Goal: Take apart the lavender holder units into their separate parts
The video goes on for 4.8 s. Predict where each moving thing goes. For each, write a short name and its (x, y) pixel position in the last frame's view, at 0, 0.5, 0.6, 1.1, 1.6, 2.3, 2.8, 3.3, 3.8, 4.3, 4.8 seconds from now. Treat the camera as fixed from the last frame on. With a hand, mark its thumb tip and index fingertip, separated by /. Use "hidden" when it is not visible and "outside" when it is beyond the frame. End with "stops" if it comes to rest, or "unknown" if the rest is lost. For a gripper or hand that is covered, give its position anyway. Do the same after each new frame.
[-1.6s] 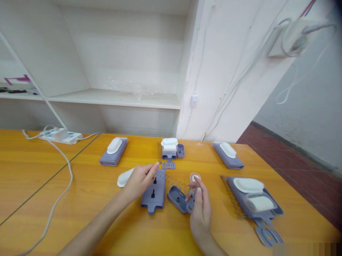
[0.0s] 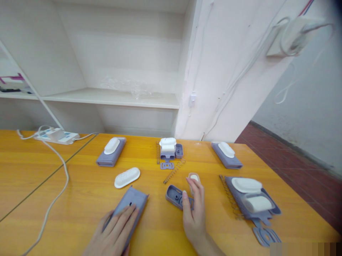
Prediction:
lavender holder body: (127, 212) (79, 207) (75, 206) (59, 219) stops
white oval brush: (127, 178) (127, 178) (127, 178) (127, 178) (131, 176) (75, 194) (72, 197) (72, 195) stops
white roller in clear cover: (194, 178) (194, 178) (194, 178) (194, 178) (194, 178) (194, 178) (194, 178) (195, 184) (195, 182) (168, 210) (151, 230)
left hand: (119, 239)/(141, 214) (82, 214)/(89, 201) (77, 211)/(83, 200) (106, 196)/(108, 185) (129, 179)/(136, 166) (75, 194)/(84, 182) (71, 198)/(84, 186) (76, 192)/(81, 185) (87, 192)/(94, 177) (131, 227)/(139, 201) (146, 245)/(157, 227)
right hand: (185, 195)/(187, 180) (185, 194)/(187, 180) (185, 194)/(186, 180) (184, 195)/(180, 188) (184, 196)/(180, 189) (184, 196)/(179, 189) (186, 195)/(182, 188) (193, 177)/(195, 175) (190, 180)/(193, 174) (169, 219)/(169, 198) (151, 245)/(149, 214)

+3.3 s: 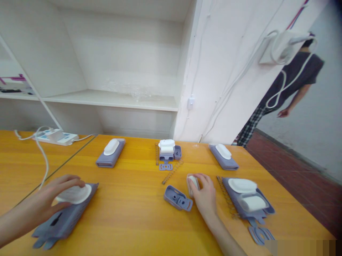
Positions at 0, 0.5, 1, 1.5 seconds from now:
white roller in clear cover: (193, 183) (193, 182) (167, 205) (151, 226)
left hand: (76, 192)/(81, 185) (86, 193)/(94, 178) (131, 226)/(139, 200) (145, 244)/(156, 226)
right hand: (191, 178)/(193, 176) (188, 181)/(191, 175) (167, 217)/(168, 197) (150, 243)/(148, 213)

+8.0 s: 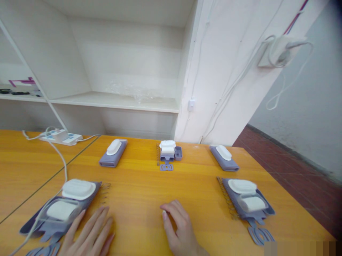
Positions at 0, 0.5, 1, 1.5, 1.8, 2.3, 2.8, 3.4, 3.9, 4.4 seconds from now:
right hand: (166, 215)/(161, 212) (167, 214)/(161, 211) (171, 208)/(166, 202) (175, 197)/(172, 191) (177, 192)/(174, 186) (178, 171)/(177, 166) (179, 172)/(177, 168) (179, 173)/(177, 168) (178, 173)/(176, 167) (209, 147)/(213, 144)

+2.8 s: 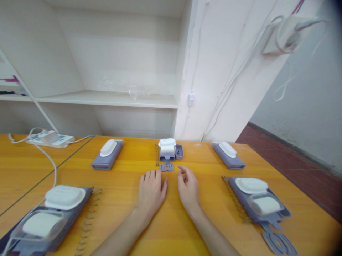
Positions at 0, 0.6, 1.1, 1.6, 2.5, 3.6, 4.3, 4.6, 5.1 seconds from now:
lavender holder body: (228, 156) (228, 156) (228, 156) (227, 155) hidden (166, 195) (166, 194) (164, 185) (164, 187)
white oval brush: (228, 149) (228, 149) (228, 149) (222, 146) hidden (163, 187) (164, 185) (160, 179) (160, 183)
white roller in clear cover: hidden hidden hidden hidden hidden hidden (185, 194) (183, 182) (184, 185)
left hand: (164, 179)/(162, 175) (165, 181)/(163, 182) (168, 186)/(168, 187) (169, 185)/(168, 187) (189, 213)/(182, 182) (165, 207)/(157, 173) (168, 207)/(158, 174) (165, 197)/(153, 170) (165, 200)/(153, 171)
right hand: (180, 173)/(178, 168) (180, 173)/(178, 168) (179, 173)/(178, 167) (212, 144)/(215, 141) unknown

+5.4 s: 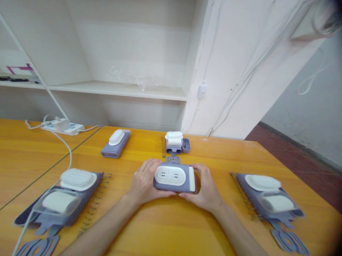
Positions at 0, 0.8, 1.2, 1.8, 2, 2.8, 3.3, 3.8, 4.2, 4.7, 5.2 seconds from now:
lavender holder body: (172, 178) (172, 181) (170, 174) (167, 168) (168, 168) (170, 188) (171, 183) (169, 182) (170, 179) stops
white oval brush: (170, 175) (169, 178) (167, 172) (163, 167) (164, 168) (163, 184) (165, 180) (162, 179) (163, 175) (161, 175) (161, 174)
left hand: (172, 191)/(163, 162) (172, 194)/(162, 163) (172, 187)/(158, 160) (169, 181)/(153, 156) (169, 182)/(154, 157) (171, 203)/(162, 164) (179, 197)/(164, 162) (170, 181)/(162, 163) (171, 180)/(160, 164) (170, 179)/(158, 165) (168, 177)/(155, 164)
right hand: (182, 192)/(191, 167) (180, 195)/(191, 178) (196, 173)/(197, 163) (186, 178)/(184, 169) (185, 179)/(182, 173) (172, 206)/(182, 176) (174, 199)/(182, 176) (170, 200)/(181, 175) (173, 195)/(182, 172) stops

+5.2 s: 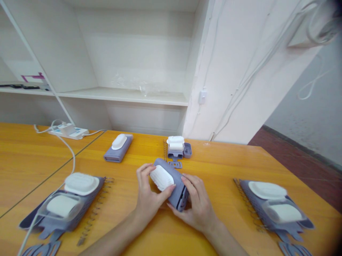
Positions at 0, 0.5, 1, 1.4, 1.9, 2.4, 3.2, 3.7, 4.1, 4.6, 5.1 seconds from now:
lavender holder body: (171, 185) (173, 181) (172, 183) (176, 183) (191, 170) (178, 177) (180, 182) (171, 193) (159, 176) stops
white oval brush: (162, 179) (166, 178) (162, 178) (159, 179) (169, 189) (169, 194) (169, 194) (175, 186) (180, 181) (195, 181) (196, 187)
white roller in clear cover: hidden hidden hidden hidden (189, 193) (189, 193) (189, 193) (189, 193) (189, 193) (211, 185) (210, 185)
left hand: (170, 183)/(157, 169) (171, 185)/(163, 169) (171, 184)/(157, 168) (168, 187)/(155, 170) (175, 198)/(168, 175) (160, 181)/(158, 170) (170, 195)/(164, 175) (170, 190)/(168, 172) (153, 167)/(155, 164) (155, 167)/(155, 162) (158, 169)/(150, 160)
right hand: (174, 201)/(182, 178) (176, 197)/(185, 176) (175, 199)/(182, 178) (177, 198)/(191, 175) (191, 187)/(215, 171) (184, 199)/(200, 182) (198, 187)/(214, 170) (182, 199)/(184, 177) (181, 196)/(171, 184) (189, 188)/(182, 176) (172, 196)/(174, 176)

